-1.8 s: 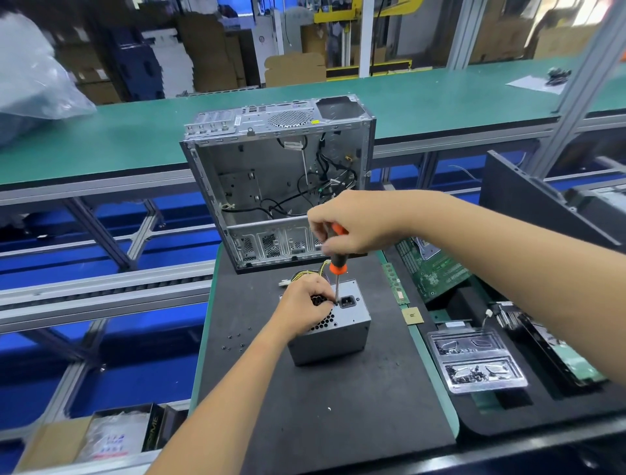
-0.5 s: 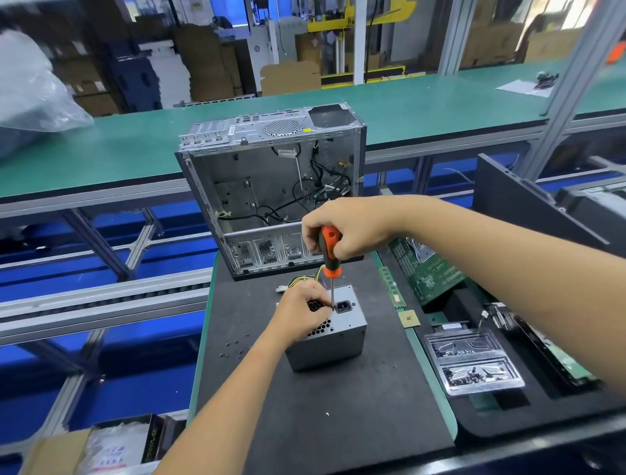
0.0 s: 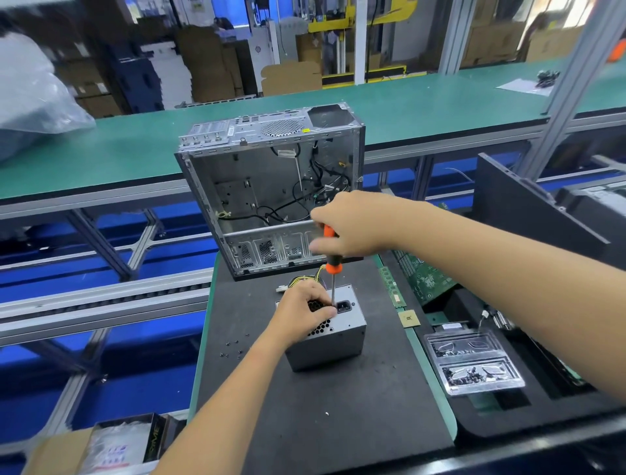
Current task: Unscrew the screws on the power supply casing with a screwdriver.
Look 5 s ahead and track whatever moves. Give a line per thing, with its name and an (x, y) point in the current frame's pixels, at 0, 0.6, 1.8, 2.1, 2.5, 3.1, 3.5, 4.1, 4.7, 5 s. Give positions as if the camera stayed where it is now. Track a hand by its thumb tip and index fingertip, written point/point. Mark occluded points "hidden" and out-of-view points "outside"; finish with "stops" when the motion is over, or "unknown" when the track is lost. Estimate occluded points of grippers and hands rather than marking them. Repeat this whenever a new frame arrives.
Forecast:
orange and black screwdriver: (334, 264) (335, 267) (281, 269) (278, 273) (274, 275) (315, 247) (358, 259) (362, 261) (359, 266) (358, 266)
left hand: (334, 310)/(334, 309) (331, 304)/(330, 310) (223, 326)/(232, 325) (227, 327)/(232, 330) (230, 333)/(235, 334) (311, 281)/(320, 285) (349, 297)/(351, 300) stops
right hand: (314, 243)/(333, 233) (308, 235)/(319, 238) (280, 270)/(292, 254) (276, 273)/(288, 257) (272, 275)/(283, 259) (304, 229)/(317, 225) (347, 242)/(362, 235) (350, 243)/(369, 233) (341, 239)/(368, 244) (357, 262)/(350, 254)

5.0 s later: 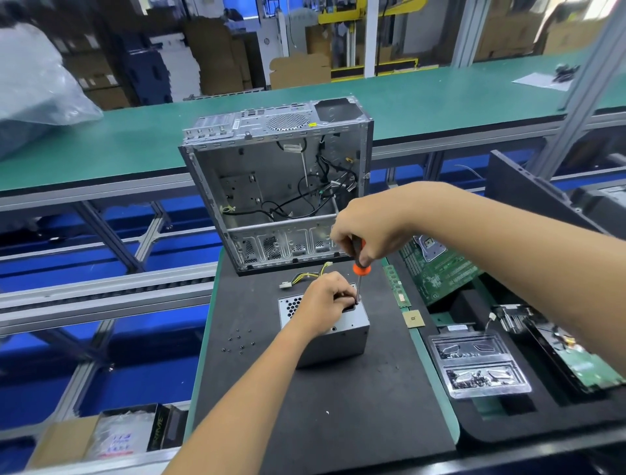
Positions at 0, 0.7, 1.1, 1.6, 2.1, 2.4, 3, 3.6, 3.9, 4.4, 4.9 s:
right hand: (361, 262)/(354, 253) (340, 242)/(353, 237) (336, 248)/(350, 238) (338, 222)/(362, 225) (337, 234)/(343, 234) (335, 233)/(360, 236) (343, 245)/(332, 238) (349, 246)/(351, 241) (353, 242)/(345, 238) (356, 251)/(340, 237) (350, 247)/(346, 237)

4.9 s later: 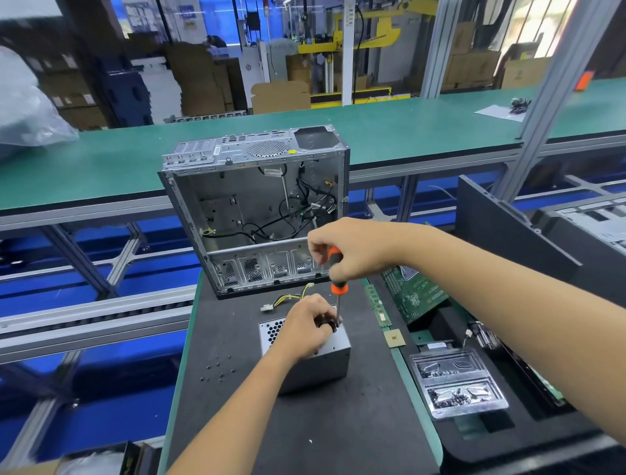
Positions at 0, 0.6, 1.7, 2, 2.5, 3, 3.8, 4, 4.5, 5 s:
orange and black screwdriver: (338, 285) (343, 286) (344, 286) (350, 283) (351, 275) (329, 272) (259, 302) (255, 300) (298, 277) (351, 311)
left hand: (322, 326)/(338, 328) (334, 324)/(340, 324) (336, 324)/(341, 324) (337, 324)/(340, 322) (325, 316)/(330, 316) (283, 294)/(281, 290) (191, 362)/(203, 360) (196, 362)/(204, 360) (244, 308)/(242, 338) (278, 336)/(291, 360)
right hand: (330, 271)/(326, 261) (325, 254)/(336, 253) (329, 260)/(337, 255) (341, 258)/(347, 252) (347, 251)/(357, 244) (331, 269)/(341, 259) (258, 301)/(269, 299) (253, 300)/(279, 299) (305, 285)/(312, 287) (329, 311)/(333, 324)

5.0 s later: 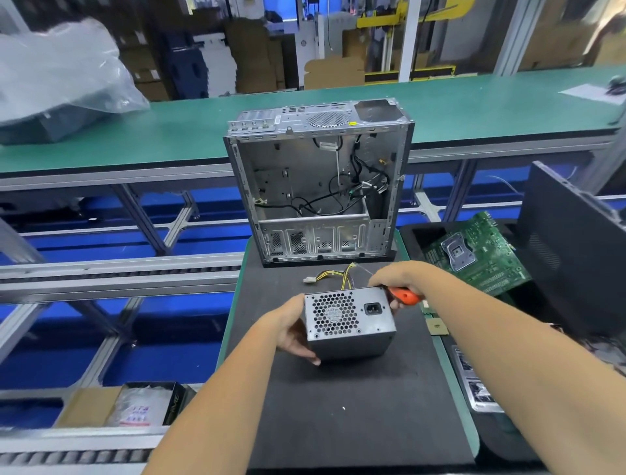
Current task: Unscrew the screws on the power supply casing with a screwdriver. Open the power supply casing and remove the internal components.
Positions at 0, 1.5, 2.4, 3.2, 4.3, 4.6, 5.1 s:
orange and black screwdriver: (396, 291) (392, 325) (402, 321) (405, 318) (393, 279) (393, 284) (424, 307)
power supply unit body: (349, 324) (344, 350) (349, 352) (350, 356) (355, 357) (358, 357) (367, 338)
grey metal power supply cover: hidden (344, 312) (348, 313) (352, 317) (340, 306) (334, 302) (361, 313)
left hand: (321, 305)/(331, 329) (316, 290)/(317, 308) (316, 284)/(313, 302) (322, 283)/(321, 302) (383, 350)/(396, 297) (385, 344)/(387, 317) (405, 315)/(394, 299)
right hand: (374, 288)/(377, 301) (357, 291)/(364, 309) (371, 275)/(388, 303) (364, 285)/(368, 302) (372, 283)/(383, 285) (371, 279)/(384, 290) (412, 309)/(410, 309)

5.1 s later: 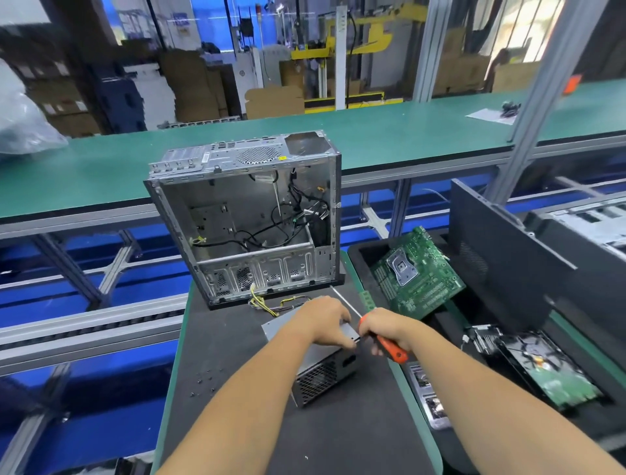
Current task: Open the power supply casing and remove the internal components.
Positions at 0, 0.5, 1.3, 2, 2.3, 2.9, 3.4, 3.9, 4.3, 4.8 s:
orange and black screwdriver: (374, 331) (372, 328) (371, 328) (386, 362) (393, 330) (365, 331) (363, 334) (359, 327) (363, 327) (363, 324)
grey metal power supply cover: (313, 348) (313, 338) (311, 337) (308, 327) (313, 329) (308, 324) (311, 325) (309, 326) (315, 328) (310, 323)
left hand: (356, 343)/(344, 327) (348, 331)/(345, 318) (348, 332)/(345, 314) (338, 320)/(339, 315) (337, 321)/(332, 312) (255, 320)/(251, 341) (276, 313)/(287, 333) (278, 313)/(287, 326) (282, 311)/(290, 327) (277, 300)/(285, 316)
right hand: (363, 334)/(362, 335) (346, 325)/(356, 330) (350, 329)/(354, 330) (355, 355)/(359, 354) (366, 328)/(364, 336) (320, 301)/(343, 320) (310, 304)/(328, 322) (318, 305)/(337, 321) (324, 313)/(330, 324) (319, 302)/(325, 319)

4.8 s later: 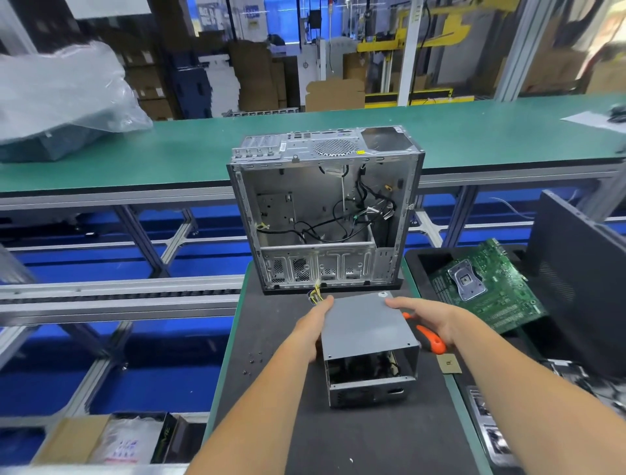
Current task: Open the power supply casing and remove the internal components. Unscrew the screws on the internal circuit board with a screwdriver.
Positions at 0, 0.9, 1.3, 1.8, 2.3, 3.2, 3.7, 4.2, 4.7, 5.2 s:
orange and black screwdriver: (427, 336) (309, 260) (285, 280) (298, 269) (298, 294) (349, 281) (369, 290) (336, 314) (330, 323) (331, 324)
power supply unit body: (370, 377) (370, 377) (370, 377) (370, 377) (370, 377) (363, 359) (369, 370) (366, 370) stops
grey metal power supply cover: (366, 325) (264, 299) (251, 318) (255, 302) (258, 313) (264, 317) stops
left hand: (336, 297)/(340, 313) (220, 263)/(244, 272) (220, 311)/(206, 314) (214, 302)/(213, 303) (224, 313)/(222, 311) (331, 321)/(335, 314) (335, 327)/(344, 321) (317, 328)/(321, 332) (317, 353)/(316, 354) (323, 351)/(326, 349)
right hand: (382, 306)/(384, 323) (296, 302)/(298, 253) (296, 306)/(269, 272) (291, 282)/(285, 270) (292, 308)/(299, 300) (357, 291)/(348, 281) (373, 283)/(374, 282) (338, 304)/(340, 302) (333, 313)/(333, 311) (333, 312)/(337, 312)

